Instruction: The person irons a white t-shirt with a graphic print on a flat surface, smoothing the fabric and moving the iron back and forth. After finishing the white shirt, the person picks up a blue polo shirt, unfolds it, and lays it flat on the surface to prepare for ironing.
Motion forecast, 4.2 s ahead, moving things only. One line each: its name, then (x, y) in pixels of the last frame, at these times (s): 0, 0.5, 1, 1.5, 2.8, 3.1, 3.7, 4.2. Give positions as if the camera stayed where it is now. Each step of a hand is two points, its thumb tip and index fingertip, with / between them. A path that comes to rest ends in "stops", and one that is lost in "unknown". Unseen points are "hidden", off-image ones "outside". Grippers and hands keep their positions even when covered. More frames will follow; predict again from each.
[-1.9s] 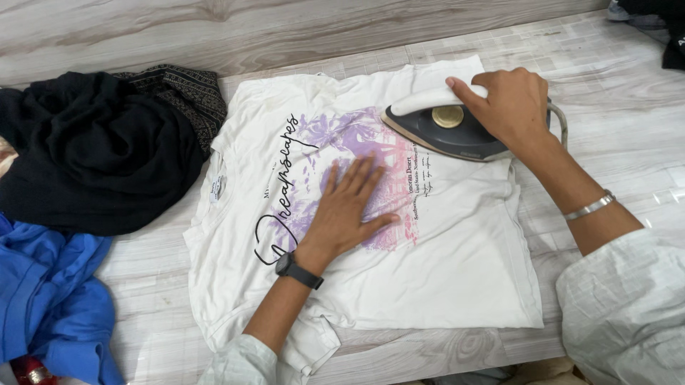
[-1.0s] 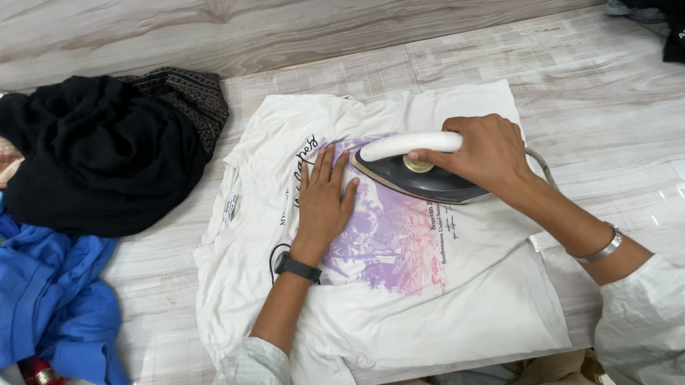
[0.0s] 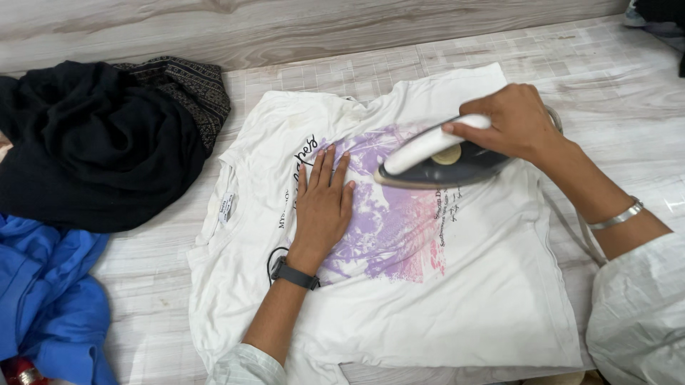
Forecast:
grey iron with white handle: (452, 158) (463, 139) (470, 154) (476, 177) (487, 146) (492, 150) (486, 134) (351, 214)
white graphic t-shirt: (380, 220) (380, 220) (380, 220) (380, 220) (380, 220) (380, 220) (404, 225) (396, 225)
left hand: (352, 184)/(345, 154) (348, 183)/(343, 154) (347, 187)/(343, 158) (344, 192)/(340, 162) (357, 187)/(348, 157) (377, 196)/(357, 156) (425, 205)/(418, 167) (241, 157)/(246, 141)
right hand: (449, 130)/(464, 115) (465, 105)/(484, 95) (471, 115)/(488, 109) (475, 145)/(487, 132) (490, 108)/(509, 104) (495, 114)/(515, 112) (500, 109)/(513, 126) (359, 206)/(362, 184)

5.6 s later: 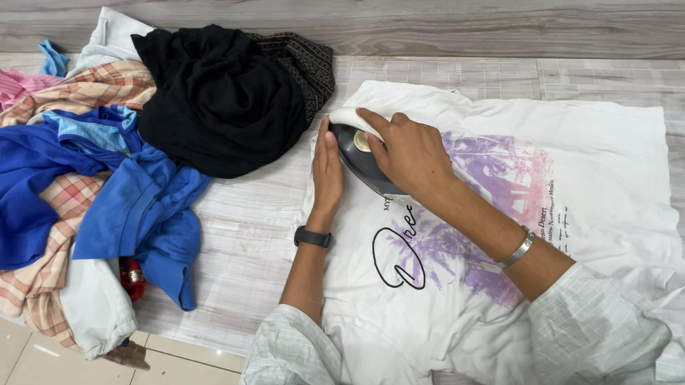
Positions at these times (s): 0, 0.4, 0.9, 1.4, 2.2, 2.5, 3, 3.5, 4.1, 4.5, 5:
grey iron with white handle: (372, 152) (405, 230) (363, 182) (371, 207) (437, 191) (441, 212) (442, 169) (444, 200) (438, 226) (418, 215) (399, 232)
left hand: (327, 135)/(325, 117) (316, 131)/(324, 115) (291, 134)/(310, 113) (300, 128)/(321, 120) (356, 153)/(344, 127) (351, 152)/(340, 128) (374, 156)/(371, 129) (372, 153)/(370, 134) (381, 164)/(374, 137) (374, 150)/(369, 121) (368, 147)/(369, 124)
right hand: (368, 137)/(362, 110) (411, 225)/(390, 186) (361, 169)/(354, 140) (373, 200)/(359, 168) (439, 179)/(424, 148) (448, 198)/(429, 175) (439, 154)/(433, 128) (449, 188)/(436, 159) (445, 219)/(429, 189) (420, 205)/(402, 178) (401, 225)/(381, 198)

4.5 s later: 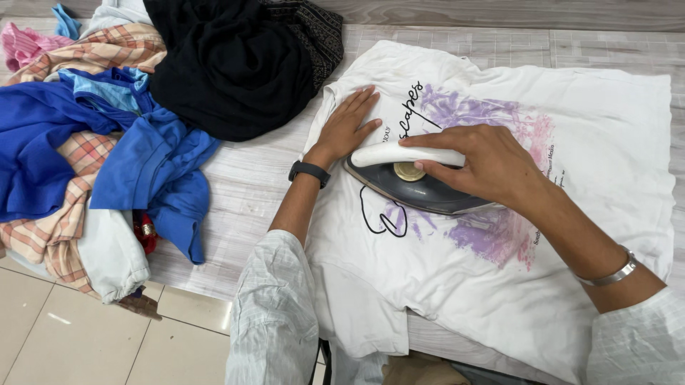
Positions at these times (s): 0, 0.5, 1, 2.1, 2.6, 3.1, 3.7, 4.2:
grey iron with white handle: (420, 179) (400, 194) (407, 201) (379, 274) (446, 216) (457, 193) (518, 180) (555, 196)
left hand: (380, 122)/(376, 93) (374, 118)/(376, 95) (348, 139)/(354, 124) (353, 152)/(353, 121) (365, 142)/(355, 117) (386, 137)/(389, 120) (393, 144)/(392, 125) (401, 154)/(393, 125)
right hand: (423, 168)/(406, 142) (402, 187)/(384, 161) (411, 191)/(395, 164) (384, 287)/(353, 254) (459, 218)/(443, 185) (466, 187)/(453, 156) (529, 171)/(525, 139) (574, 191)/(566, 154)

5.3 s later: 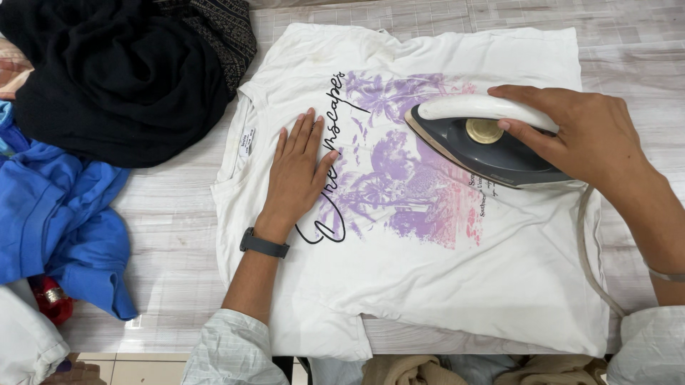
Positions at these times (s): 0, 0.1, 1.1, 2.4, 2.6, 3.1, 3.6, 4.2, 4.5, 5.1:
grey iron with white handle: (492, 141) (493, 140) (485, 142) (589, 134) (587, 141) (490, 192) (446, 209) (459, 257) (501, 210) (534, 214)
right hand: (501, 129)/(497, 94) (503, 129)/(498, 92) (477, 119)/(506, 110) (597, 106)/(630, 112) (605, 112)/(624, 121) (501, 164)/(517, 160) (439, 195)/(453, 170) (454, 265)/(464, 230) (494, 212)/(514, 191) (534, 221)/(551, 192)

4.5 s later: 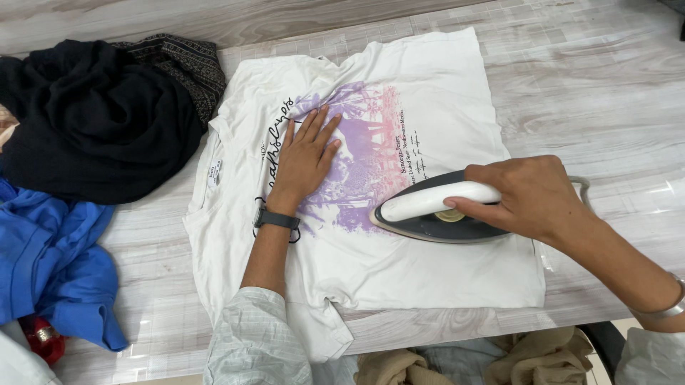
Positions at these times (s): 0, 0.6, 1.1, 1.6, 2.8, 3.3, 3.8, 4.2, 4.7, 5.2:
grey iron with white handle: (454, 210) (484, 210) (518, 229) (567, 157) (498, 79) (509, 98) (519, 143) (439, 166) (282, 136) (334, 147)
white graphic t-shirt: (353, 182) (353, 182) (353, 182) (380, 195) (393, 225) stops
left hand: (336, 142)/(338, 114) (337, 142)/(338, 115) (367, 150)/(363, 113) (482, 242)/(490, 197) (382, 141)/(366, 112) (383, 144)/(363, 113) (380, 160)/(364, 128) (269, 143)/(253, 131) (224, 151)/(225, 137) (242, 150)/(228, 139)
right hand: (447, 211)/(464, 191) (483, 216)/(497, 189) (522, 242)/(529, 209) (584, 151)/(603, 146) (497, 52)/(527, 60) (511, 74)/(543, 81) (528, 125)/(555, 124) (443, 154)/(463, 143) (262, 118)/(294, 112) (316, 130)/(347, 121)

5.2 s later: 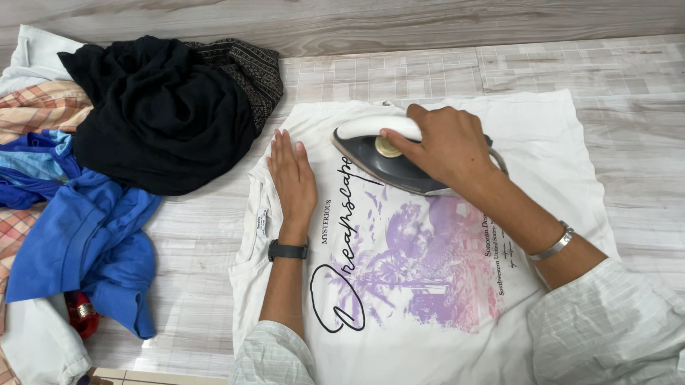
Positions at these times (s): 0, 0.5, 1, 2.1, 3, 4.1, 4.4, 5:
grey iron with white handle: (396, 154) (441, 170) (455, 200) (459, 200) (461, 172) (391, 143) (332, 141) (385, 83)
left hand: (299, 145)/(284, 131) (340, 160)/(308, 141) (356, 137)/(363, 106) (333, 64)/(328, 69) (344, 144)/(324, 118) (280, 136)/(262, 119) (301, 141)/(277, 115) (332, 155)/(310, 129)
right hand: (383, 135)/(413, 129) (436, 155)/(459, 144) (457, 192)/(470, 170) (459, 192)/(470, 168) (456, 156)/(472, 144) (381, 131)/(406, 118) (314, 121)/(345, 110) (367, 63)/(400, 58)

